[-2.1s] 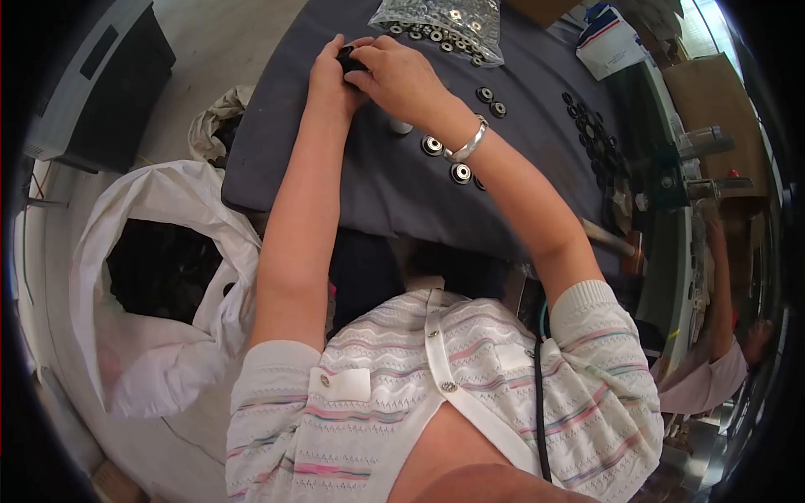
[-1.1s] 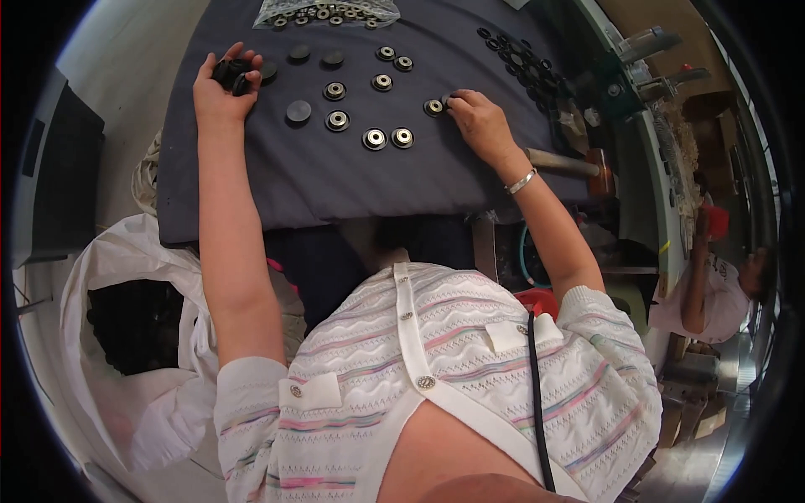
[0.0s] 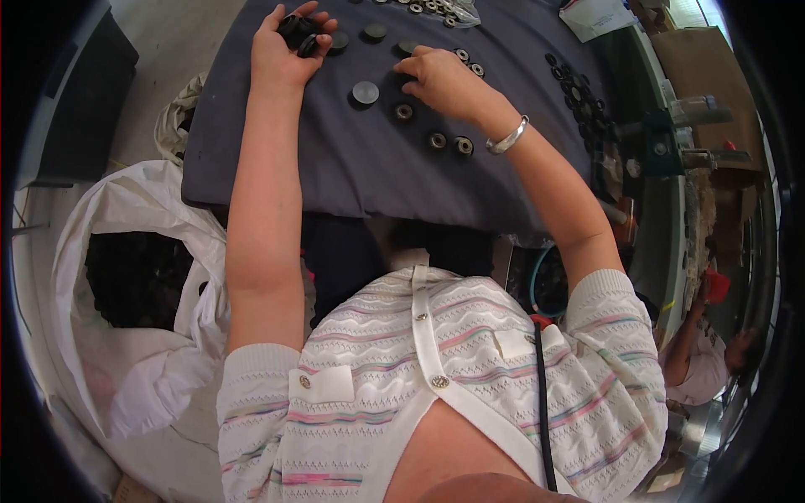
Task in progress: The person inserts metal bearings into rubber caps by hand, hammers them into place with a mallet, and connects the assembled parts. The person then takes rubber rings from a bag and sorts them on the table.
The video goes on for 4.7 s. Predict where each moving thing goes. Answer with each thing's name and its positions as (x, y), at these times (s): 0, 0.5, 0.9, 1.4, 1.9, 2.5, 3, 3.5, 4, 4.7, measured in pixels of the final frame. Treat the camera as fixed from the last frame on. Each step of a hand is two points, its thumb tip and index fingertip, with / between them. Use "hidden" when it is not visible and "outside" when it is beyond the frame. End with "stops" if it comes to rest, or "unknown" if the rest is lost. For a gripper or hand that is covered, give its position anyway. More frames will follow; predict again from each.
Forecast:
handful of black rubber caps: (298, 34) (304, 34) (322, 34) (287, 67) (284, 58) (309, 34) (309, 34) (313, 38) (321, 43) (311, 43)
black rubber cap: (401, 79) (377, 59) hidden hidden hidden (378, 63) stops
black rubber cap: hidden hidden hidden hidden hidden (416, 103) (401, 114) stops
black rubber cap: hidden hidden hidden hidden hidden hidden hidden hidden (374, 13) (454, 122)
left hand: (280, 11)/(312, 7) (284, 9)/(318, 7) (307, 0)/(330, 4) (290, 14)/(320, 6) (291, 3)/outside outside/(324, 5) outside/(321, 5) (297, 4)/(327, 10) (315, 3)/(338, 11) (307, 2)/(331, 9)
right hand: (408, 87)/(399, 69) (377, 66)/(379, 50) (328, 24)/(328, 15) (299, 43)/(305, 34) (288, 31)/(303, 12) (419, 118)/(409, 92) (405, 126)/(397, 102) (347, 60)/(349, 35) (377, 12)/(368, 1) (456, 135)/(450, 113)

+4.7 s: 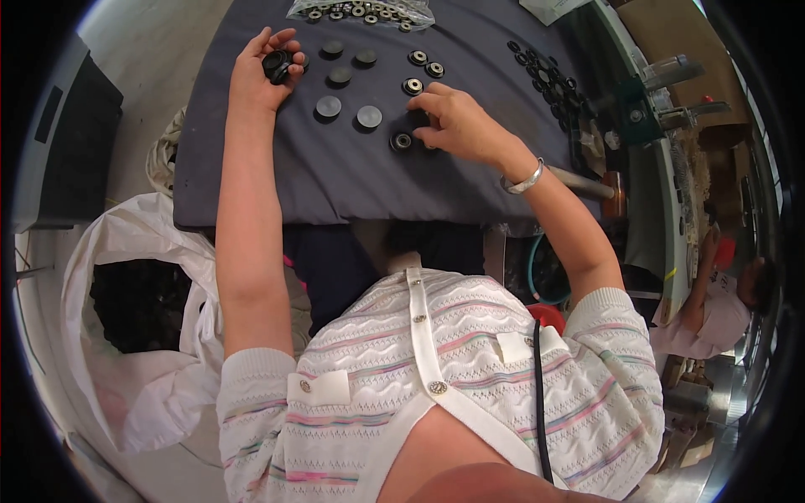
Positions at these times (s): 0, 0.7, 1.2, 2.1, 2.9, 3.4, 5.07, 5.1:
handful of black rubber caps: (277, 67) (282, 66) (286, 60) (280, 61) (282, 63) (293, 66) hidden hidden
black rubber cap: (418, 119) (402, 132) (405, 138) stops
black rubber cap: hidden hidden hidden (423, 71) (421, 81) (385, 85) (394, 86) (394, 86)
left hand: (267, 30)/(290, 33) (273, 31)/(296, 33) (289, 27)/(304, 28) (274, 31)/(293, 32) (274, 32)/(294, 33) (277, 32)/(308, 35) (262, 28)/(298, 31) (261, 28)/(297, 31)
right hand: (422, 132)/(414, 112) (408, 149)/(406, 128) (298, 70)/(294, 64) (421, 78)/(417, 55) (421, 91)/(419, 71) (381, 90)/(401, 72) (422, 61)/(413, 53) (420, 65)/(411, 57)

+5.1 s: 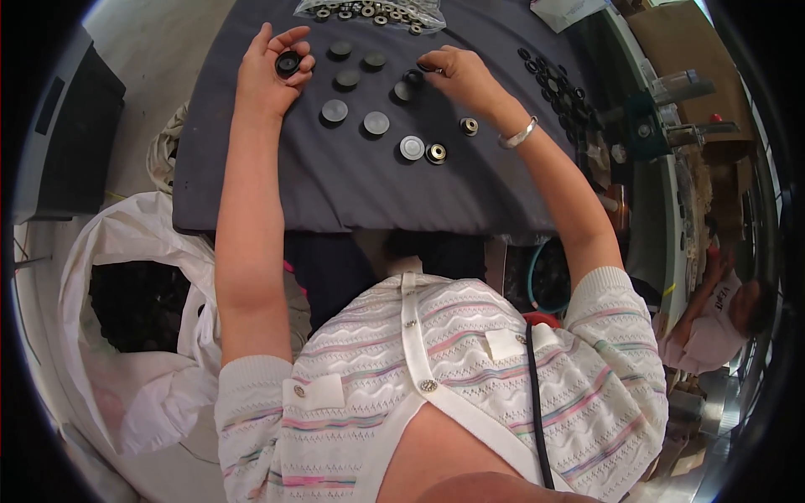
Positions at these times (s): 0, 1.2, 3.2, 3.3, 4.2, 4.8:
black rubber cap: (287, 63) (287, 65) hidden hidden (448, 73) (440, 73)
left hand: (267, 27)/(305, 31) (276, 26)/(304, 30) (277, 16)/(340, 14) (272, 17)/(337, 13) (254, 26)/(306, 21) (249, 23)/(303, 17)
right hand: (429, 72)/(420, 62) (449, 109)/(445, 96) (332, 59)/(330, 47) (346, 48)/(342, 36) (448, 78)/(447, 65) (435, 79)/(442, 70)

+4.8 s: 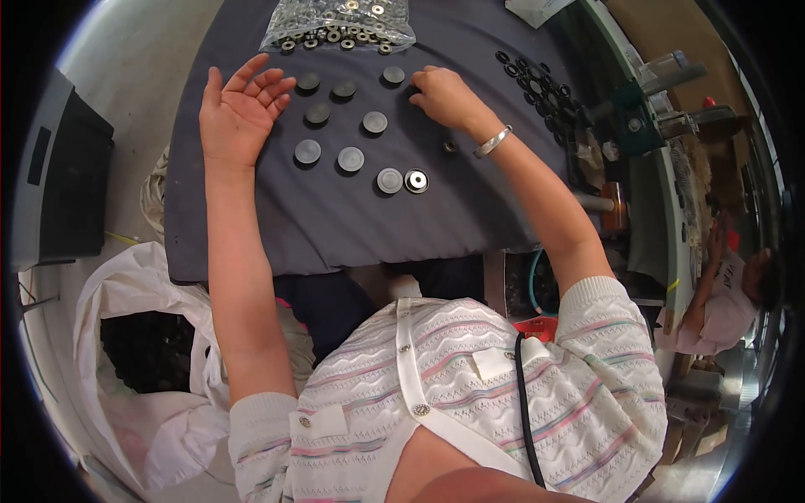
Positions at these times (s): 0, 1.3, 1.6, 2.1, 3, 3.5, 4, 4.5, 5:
left hand: (212, 71)/(265, 57) (274, 176)/(286, 168) (278, 174)/(288, 167) (281, 168)/(289, 162) (280, 178)/(290, 171) (357, 205)/(369, 201) (425, 200)/(449, 205) (400, 220)/(425, 221) (390, 221)/(412, 221)
right hand: (409, 98)/(416, 88) (519, 92)/(531, 81) (522, 88)/(528, 85) (520, 93)/(521, 93) (515, 98)/(516, 94) (512, 104)/(512, 103) (445, 233)/(425, 229) (418, 271)/(402, 272) (412, 261)/(411, 239)

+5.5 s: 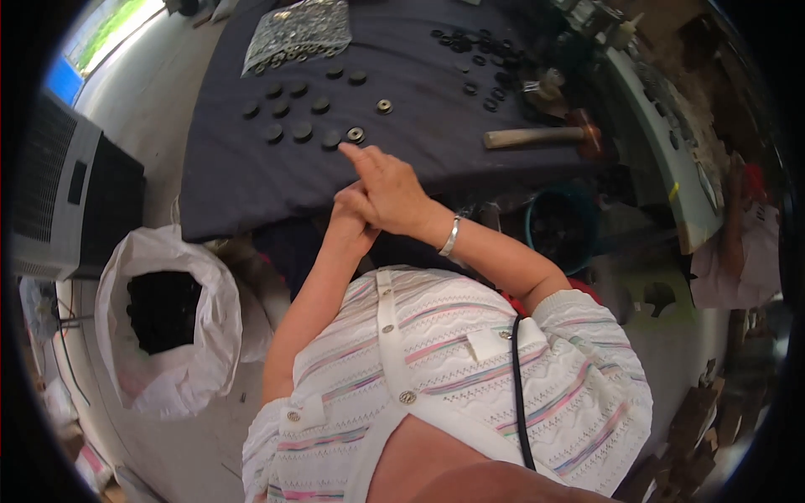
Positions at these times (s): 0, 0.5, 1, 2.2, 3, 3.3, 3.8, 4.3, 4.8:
black rubber cap: hidden (353, 181) (387, 127) (398, 125) (353, 136) (351, 134) (349, 140) (352, 112) (346, 106)
black rubber cap: hidden (354, 205) (301, 183) (304, 186) (303, 183) (302, 182) (303, 182) (303, 183) (314, 177)
left hand: (366, 176)/(378, 172) (342, 162)/(359, 159) (290, 151)/(303, 149) (298, 156)/(308, 153) (298, 153)/(306, 152) (297, 153)/(306, 151) (298, 156)/(307, 151) (298, 154)/(308, 151) (294, 147)/(321, 139)
right hand: (337, 197)/(345, 148) (357, 194)/(355, 163) (383, 141)/(377, 116) (387, 138)/(390, 119) (360, 142)/(352, 126) (357, 143)/(349, 127) (357, 144)/(351, 130) (355, 117)/(356, 107) (326, 184)/(309, 163)

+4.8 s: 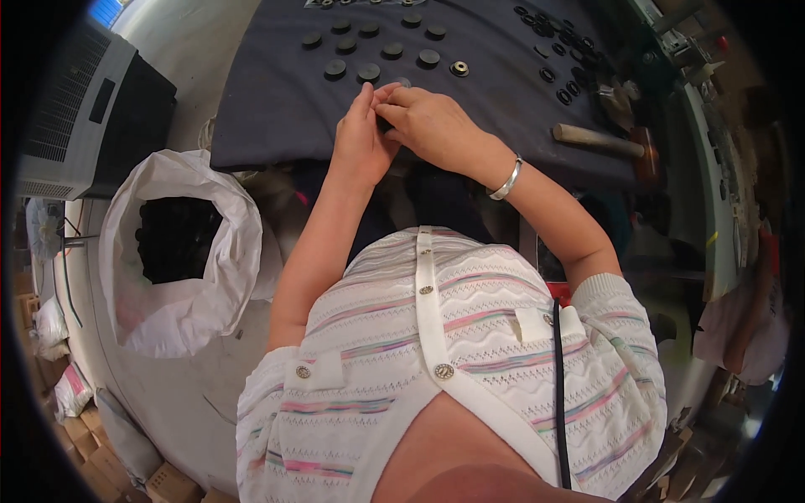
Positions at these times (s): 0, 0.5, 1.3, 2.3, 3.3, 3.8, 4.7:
black rubber cap: (382, 122) (493, 102) (473, 67) (468, 72) (468, 72) hidden hidden
orange-headed mallet with wooden handle: (609, 143) (609, 143) (609, 143) (609, 143) (619, 136) (348, 29) (347, 26)
left hand: (365, 85)/(395, 85) (462, 89)/(461, 77) (338, 43)/(341, 43) (321, 56)/(326, 58) (254, 40)/(269, 43) (261, 34)/(273, 39) (262, 33)/(273, 39)
right hand: (392, 133)/(379, 107) (483, 111)/(485, 92) (479, 77)/(470, 56) (491, 82)/(507, 68) (603, 138)/(651, 117) (367, 52)/(347, 8) (354, 42)/(336, 3)

